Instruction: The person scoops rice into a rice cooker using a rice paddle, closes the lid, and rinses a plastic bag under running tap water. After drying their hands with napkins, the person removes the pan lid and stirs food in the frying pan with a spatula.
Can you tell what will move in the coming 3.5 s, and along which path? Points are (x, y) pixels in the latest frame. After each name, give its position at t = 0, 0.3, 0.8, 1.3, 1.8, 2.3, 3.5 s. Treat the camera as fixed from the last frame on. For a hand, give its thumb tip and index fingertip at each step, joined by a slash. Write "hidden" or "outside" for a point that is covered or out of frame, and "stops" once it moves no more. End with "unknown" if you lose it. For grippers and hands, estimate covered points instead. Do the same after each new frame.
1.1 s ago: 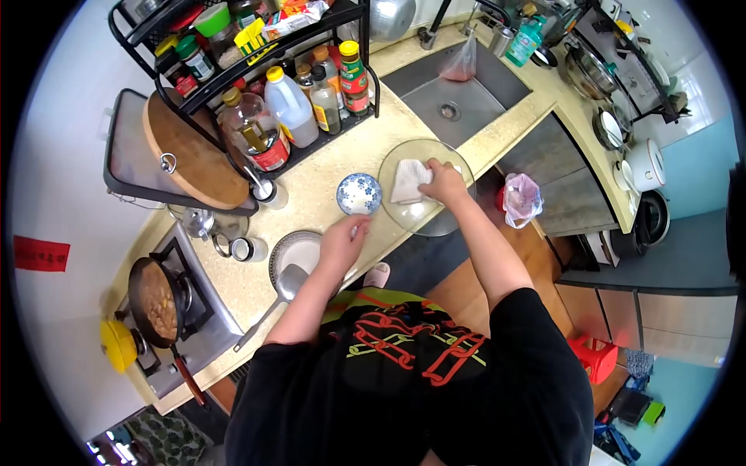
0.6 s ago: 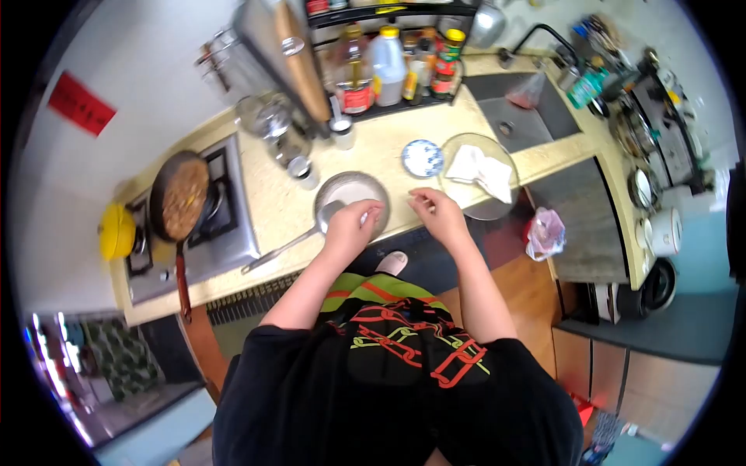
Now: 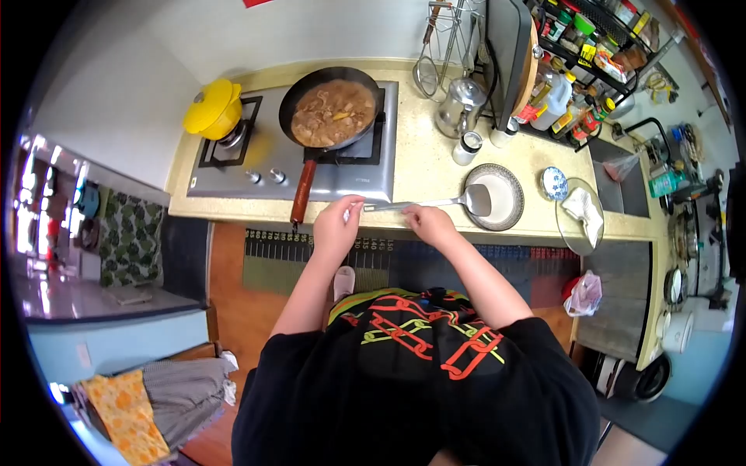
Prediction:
metal spatula: (441, 203) (444, 203) (444, 206) (425, 144) (369, 103) (379, 113) (354, 123)
left hand: (362, 206)/(362, 201) (388, 219)/(391, 206) (412, 214)/(410, 204) (425, 198)/(432, 203) (309, 164)/(302, 158) (319, 191)/(319, 186) (322, 186)/(314, 194)
right hand: (410, 218)/(408, 213) (408, 210)/(408, 206) (448, 235)/(450, 234) (434, 212)/(425, 217) (378, 151)/(378, 133) (375, 134)/(375, 120) (365, 151)/(360, 137)

